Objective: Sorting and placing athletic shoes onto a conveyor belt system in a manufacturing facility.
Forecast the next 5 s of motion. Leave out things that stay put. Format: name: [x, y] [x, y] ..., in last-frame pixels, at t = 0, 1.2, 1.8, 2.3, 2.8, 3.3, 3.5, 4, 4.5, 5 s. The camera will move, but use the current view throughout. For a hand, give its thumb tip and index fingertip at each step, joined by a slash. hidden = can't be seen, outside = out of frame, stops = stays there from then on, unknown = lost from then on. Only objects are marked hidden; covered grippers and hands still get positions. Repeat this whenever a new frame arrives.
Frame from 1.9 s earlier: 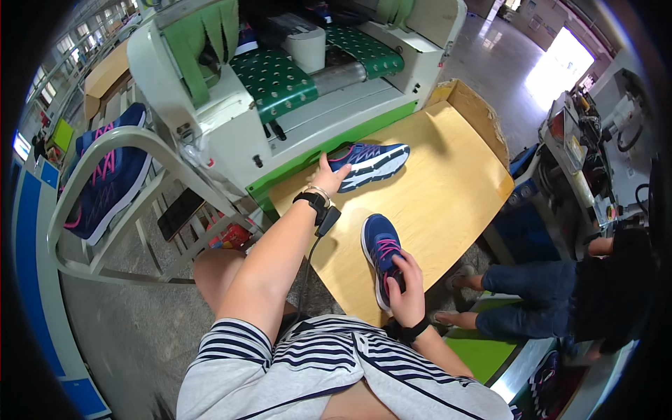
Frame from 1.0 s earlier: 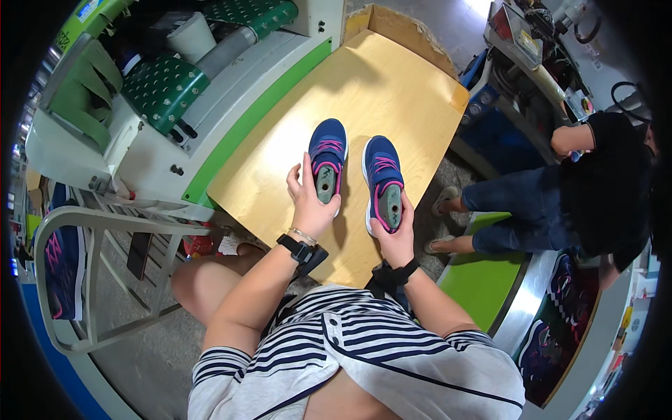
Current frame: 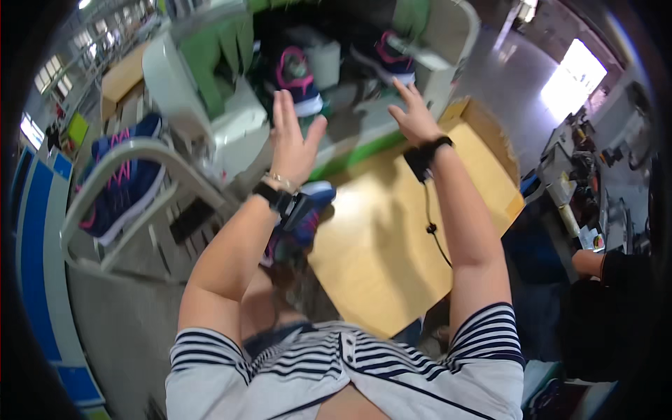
navy sneaker with pink laces: [301, 220] [327, 224] [328, 226] [330, 228] [328, 230] [327, 233] [333, 224] [309, 128] [257, 53] [257, 53]
navy sneaker with pink laces: hidden hidden hidden [522, 190] [522, 190] [373, 187] [402, 185] [427, 111] [331, 29] [331, 29]
left hand: [321, 120]/[286, 93] [358, 255]/[330, 218] unknown
right hand: [391, 107]/[395, 78] [351, 323]/[346, 289] unknown

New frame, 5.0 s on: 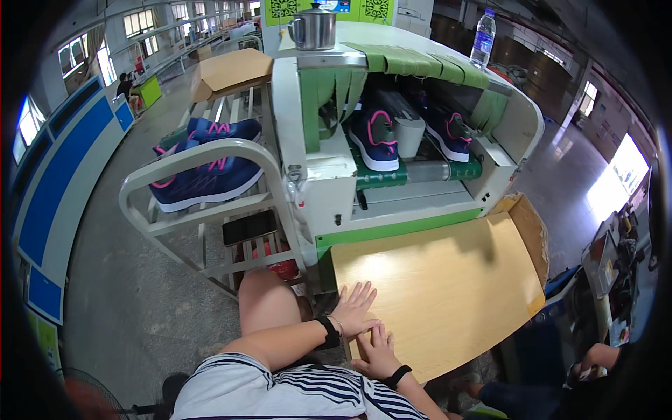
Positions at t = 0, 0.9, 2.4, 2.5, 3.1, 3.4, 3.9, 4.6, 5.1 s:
navy sneaker with pink laces: hidden [395, 259] [427, 337] [427, 337] [427, 336] [427, 338] [429, 334] [429, 336] [489, 193]
navy sneaker with pink laces: hidden hidden hidden hidden hidden [530, 262] [530, 262] [423, 288] [405, 163]
left hand: [378, 323]/[374, 290] [367, 296]/[352, 274] [376, 309]/[376, 283] [376, 308]/[375, 282] unknown
right hand: [349, 364]/[358, 331] [350, 364]/[356, 330] [417, 352]/[437, 331] [417, 351]/[436, 332] [417, 351]/[434, 332] [419, 351]/[435, 333] [420, 349]/[436, 330] [409, 362]/[448, 344] [493, 212]/[512, 203]

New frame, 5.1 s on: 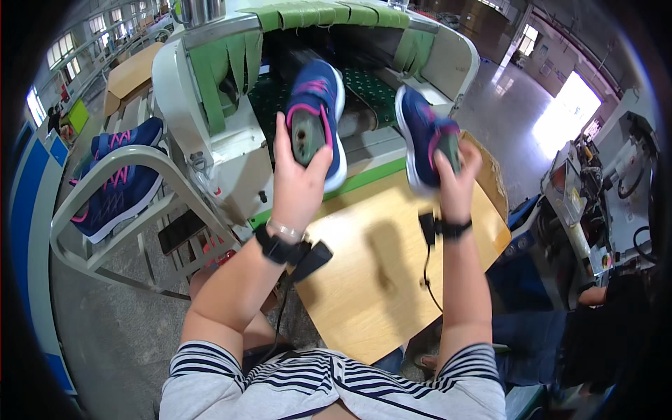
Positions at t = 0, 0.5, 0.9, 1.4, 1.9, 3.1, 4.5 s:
navy sneaker with pink laces: [425, 136] [358, 70] stops
navy sneaker with pink laces: [315, 121] [274, 92] stops
navy sneaker with pink laces: hidden hidden hidden [515, 255] [515, 255] [347, 231] [322, 237]
left hand: [325, 148]/[285, 119] [334, 218]/[308, 187] [343, 290]/[331, 253] [345, 287]/[328, 251] [337, 282]/[324, 251] [342, 262]/[322, 230] [344, 264]/[321, 229]
right hand: [436, 156]/[457, 144] [338, 256]/[335, 227] [326, 341]/[324, 309] stops

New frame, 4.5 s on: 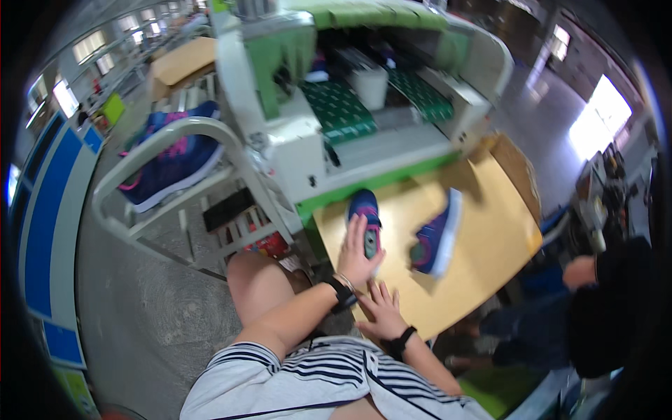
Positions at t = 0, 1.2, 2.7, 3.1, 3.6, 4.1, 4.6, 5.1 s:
navy sneaker with pink laces: [438, 236] [398, 230] hidden [394, 230] [399, 230] [399, 230] [403, 225] [401, 187]
navy sneaker with pink laces: hidden hidden [583, 321] [583, 321] [583, 321] [428, 197] [429, 246] [455, 187]
right hand: [356, 326]/[357, 294] [400, 260]/[418, 243] [356, 339]/[363, 302] [355, 338]/[359, 303] [380, 309]/[377, 290] [420, 209]/[442, 199] [422, 282]/[458, 263] [461, 215]/[474, 198]

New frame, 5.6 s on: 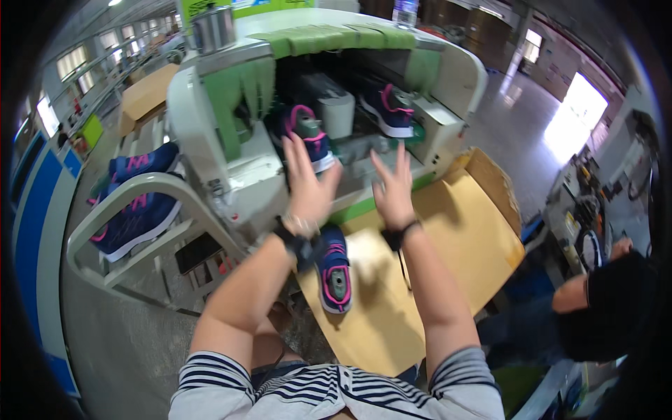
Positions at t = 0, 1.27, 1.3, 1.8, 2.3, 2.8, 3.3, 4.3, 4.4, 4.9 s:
navy sneaker with pink laces: [334, 270] [337, 264] [340, 263] [340, 269] [319, 152] [310, 130] [300, 123] stops
navy sneaker with pink laces: hidden [404, 232] [409, 233] [425, 275] [424, 132] [402, 115] [338, 83] stops
navy sneaker with pink laces: hidden hidden hidden hidden hidden hidden [379, 242] [379, 242] [379, 242] [362, 250]
left hand: [337, 164]/[293, 135] [356, 290]/[330, 255] [356, 289]/[329, 255] [339, 266]/[331, 241] [346, 168]/[306, 126] [349, 157]/[311, 116] [358, 268]/[335, 237] [345, 274]/[323, 252] [345, 282]/[326, 257] [346, 283]/[329, 257]
right hand: [378, 184]/[373, 154] [370, 254]/[406, 227] [373, 255]/[412, 229] [424, 289]/[445, 273] [432, 142]/[445, 124] [416, 120]/[431, 104] [344, 351]/[345, 320] [341, 361]/[338, 328] [344, 351]/[342, 323] [384, 269]/[397, 238]

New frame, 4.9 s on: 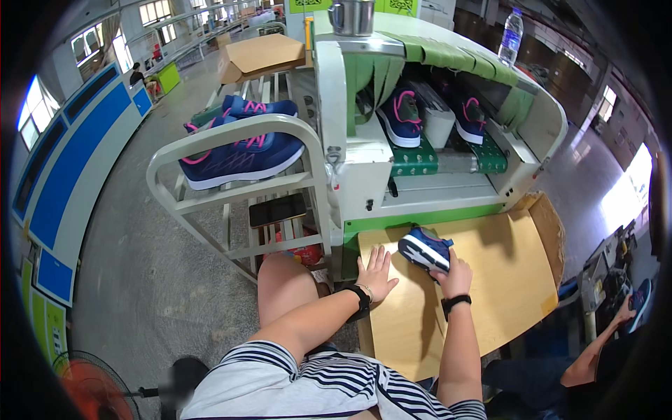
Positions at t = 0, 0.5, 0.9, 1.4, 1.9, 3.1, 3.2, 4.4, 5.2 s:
navy sneaker with pink laces: [426, 250] [434, 328] [434, 327] [427, 312] [430, 307] [503, 254] [514, 195] [474, 124] [474, 124]
navy sneaker with pink laces: [637, 307] [637, 307] [637, 307] [637, 307] [637, 307] [449, 209] [442, 165] [410, 121] [410, 121]
right hand: [432, 276]/[451, 250] [458, 347]/[469, 322] [425, 336]/[460, 315] [416, 327]/[448, 304] [415, 322]/[444, 300] [506, 282]/[515, 273] [519, 215]/[528, 206] [376, 350]/[400, 318] [377, 351]/[398, 318]

